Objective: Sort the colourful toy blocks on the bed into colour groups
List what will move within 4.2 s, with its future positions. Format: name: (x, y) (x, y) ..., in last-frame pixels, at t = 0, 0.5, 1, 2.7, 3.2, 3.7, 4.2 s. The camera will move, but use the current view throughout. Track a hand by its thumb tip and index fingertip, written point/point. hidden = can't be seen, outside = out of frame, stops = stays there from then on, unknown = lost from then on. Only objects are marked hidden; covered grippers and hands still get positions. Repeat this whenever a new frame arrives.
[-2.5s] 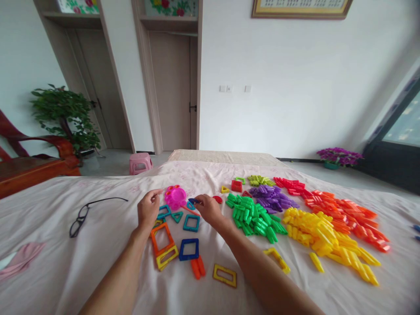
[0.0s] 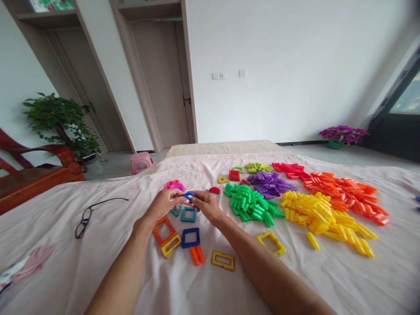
dark blue semicircle tile: (189, 194) (202, 188) (201, 189) (222, 208) stops
teal triangle tile: (177, 210) (178, 206) (179, 202) (206, 222) stops
blue square tile: hidden hidden hidden (172, 193) (180, 201) (189, 188) (192, 192)
right hand: (191, 198)/(187, 197) (203, 191)/(201, 189) (202, 191)/(200, 189) (208, 197)/(202, 196) (186, 201)/(188, 208) (197, 189)/(198, 194) (200, 192)/(200, 196)

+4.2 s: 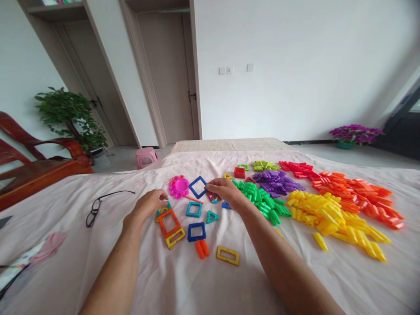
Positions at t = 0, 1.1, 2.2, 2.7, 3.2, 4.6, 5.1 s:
blue square tile: (198, 187) (200, 186) (200, 191) (221, 161) (225, 165) stops
blue square tile: (196, 232) (194, 194) (199, 195) (222, 164) (225, 168) stops
teal square tile: (163, 209) (163, 209) (163, 209) (163, 209) (163, 209) (173, 189) (171, 181)
large orange frame block: (169, 223) (169, 223) (169, 223) (169, 223) (169, 223) (174, 205) (174, 209)
yellow and red rectangular tile: (175, 238) (175, 238) (175, 238) (175, 238) (175, 238) (178, 217) (178, 223)
yellow and red rectangular tile: (161, 214) (161, 214) (161, 214) (161, 214) (161, 214) hidden (174, 191)
left hand: (166, 204)/(168, 201) (193, 186)/(192, 190) (200, 189)/(200, 192) (158, 185)/(158, 182) (155, 194)/(157, 190) (173, 187)/(173, 184) (178, 182)/(177, 180)
right hand: (206, 188)/(206, 192) (205, 189)/(205, 194) (201, 201)/(202, 192) (223, 168)/(226, 163) (228, 173)/(230, 169) (194, 211)/(189, 196) (187, 216)/(181, 218)

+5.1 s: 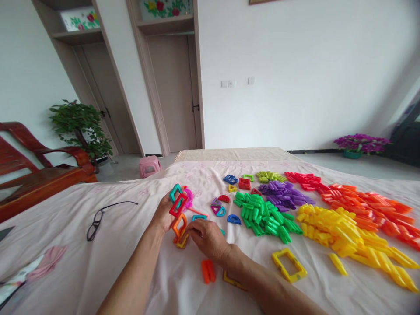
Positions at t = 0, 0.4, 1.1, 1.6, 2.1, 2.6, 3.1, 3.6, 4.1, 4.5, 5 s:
pair of blue square tiles: (199, 219) (199, 219) (199, 219) (199, 219) (199, 219) (199, 219) (199, 219) (200, 222) (202, 202) (199, 205) (197, 199)
teal square tile: (176, 193) (189, 201) (198, 207) (200, 206) (202, 207) (198, 204) (181, 193) (174, 202) (177, 216) (176, 226) (176, 226)
large orange frame block: (180, 226) (197, 235) (194, 241) stops
yellow and red rectangular tile: (182, 240) (185, 236) (198, 247) stops
yellow and red rectangular tile: (178, 205) (193, 213) (182, 239) stops
left hand: (182, 195)/(181, 192) (193, 199)/(195, 197) (199, 200)/(201, 200) (196, 198)/(203, 200) (198, 198)/(204, 203) (193, 194)/(202, 200) (179, 186)/(187, 185) (176, 194)/(177, 199) (185, 217)/(183, 213) (195, 201)/(197, 197) (184, 193)/(186, 190)
right hand: (191, 231)/(184, 233) (194, 209)/(196, 216) (198, 217)/(200, 200) (200, 218)/(201, 200) (200, 219)/(203, 201) (206, 208)/(203, 198) (208, 208)/(204, 203) (204, 232)/(205, 217) (208, 201)/(201, 209) (205, 202)/(197, 212) (209, 196)/(198, 208)

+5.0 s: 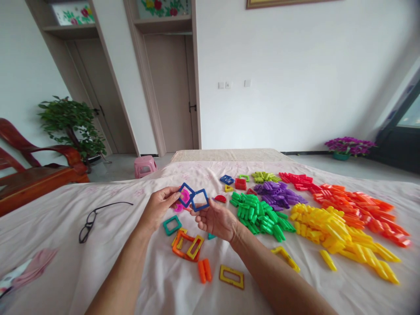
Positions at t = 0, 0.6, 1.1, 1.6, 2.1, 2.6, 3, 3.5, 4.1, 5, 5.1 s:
pair of blue square tiles: (194, 199) (193, 207) (193, 204) (225, 173) (223, 177) (225, 179) (229, 179) stops
yellow and red rectangular tile: (195, 247) (195, 247) (195, 247) (195, 247) (195, 247) (195, 247) (195, 247) (195, 247) (195, 247) (197, 240) (200, 232)
thin orange stick: (195, 212) (195, 212) (195, 212) (195, 212) (195, 212) (195, 212) (195, 212) (195, 212) (197, 202) (204, 210) (204, 210)
left hand: (182, 193)/(183, 190) (190, 204)/(193, 198) (188, 197)/(191, 200) (163, 204)/(164, 202) (163, 206)/(165, 204) (163, 207)/(165, 204) (167, 208)/(168, 209) (172, 209)/(171, 209) (170, 207)/(169, 207) (169, 211)/(173, 214) (178, 218)/(179, 221)
right hand: (207, 196)/(195, 207) (201, 199)/(190, 213) (196, 211)/(195, 212) (228, 175)/(228, 176) (227, 181)/(227, 179) (228, 181)/(229, 179) (218, 202)/(216, 203) (211, 213)/(210, 214) (209, 206)/(210, 208) (202, 237)/(198, 233) (202, 229)/(201, 228)

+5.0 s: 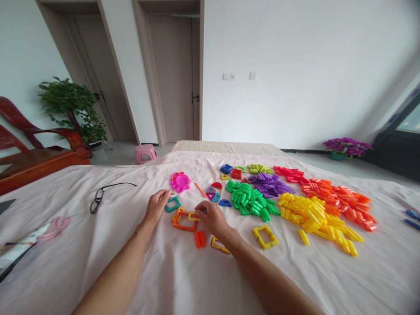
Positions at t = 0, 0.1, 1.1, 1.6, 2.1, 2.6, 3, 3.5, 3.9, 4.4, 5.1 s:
large orange frame block: (186, 220) (189, 221) (199, 222) stops
yellow and red rectangular tile: (194, 216) (197, 210) (205, 196) (202, 198) (202, 199) (198, 201) (196, 204) (193, 201) (193, 201) (200, 203) (204, 206)
yellow and red rectangular tile: (178, 215) (178, 215) (184, 206) (190, 199) (197, 200) (196, 202) (194, 204) (192, 201) (192, 201) (198, 203) (203, 207)
yellow and red rectangular tile: (220, 246) (220, 246) (220, 246) (220, 246) (220, 246) (220, 246) (220, 246) (220, 246) (224, 248) (200, 202) (203, 207)
left hand: (171, 191)/(174, 195) (178, 198)/(179, 201) (185, 208)/(189, 200) (192, 200)/(192, 192) (202, 200)/(199, 192) (204, 198)/(200, 194) (195, 194)/(193, 193) (190, 193)/(194, 192) (189, 193)/(193, 189) (193, 192)/(199, 192) (209, 207)/(207, 202)
right hand: (198, 214)/(196, 211) (199, 207)/(198, 207) (208, 197)/(204, 199) (204, 199)/(204, 202) (202, 198)/(200, 202) (203, 206)/(198, 203) (220, 231)/(220, 224) (224, 231)/(216, 230) (221, 254)/(217, 246) (204, 202)/(200, 205) (200, 218)/(198, 193)

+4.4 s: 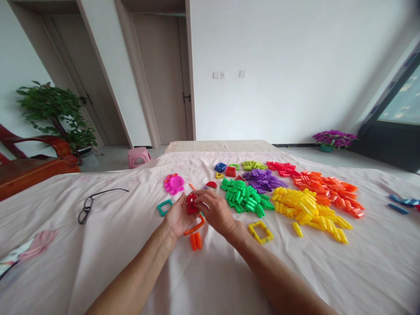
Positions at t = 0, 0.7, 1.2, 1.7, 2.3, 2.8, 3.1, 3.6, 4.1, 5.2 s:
teal triangle tile: (205, 212) (205, 212) (205, 212) (205, 212) (205, 212) (205, 212) (205, 212) (205, 212) (207, 206) (218, 209)
large orange frame block: (194, 224) (194, 224) (194, 224) (194, 224) (194, 224) (194, 224) (194, 224) (194, 224) (202, 209) (209, 214)
yellow and red rectangular tile: (192, 204) (197, 207) (244, 193) (278, 221) stops
yellow and red rectangular tile: (191, 204) (196, 208) (244, 193) (278, 221) stops
yellow and red rectangular tile: (194, 203) (197, 207) (245, 193) (278, 221) stops
large yellow frame block: (261, 232) (261, 232) (261, 232) (261, 232) (261, 233) (247, 220) (240, 224) (243, 216) stops
left hand: (187, 193)/(192, 193) (203, 207)/(201, 202) (173, 191)/(173, 186) unknown
right hand: (197, 203)/(194, 206) (195, 219)/(191, 193) (242, 204)/(237, 183) (282, 231)/(269, 206) (263, 242)/(261, 241) (246, 216)/(250, 226) (243, 229)/(241, 233) (211, 216)/(204, 209) (212, 206)/(209, 214) (223, 205)/(216, 202)

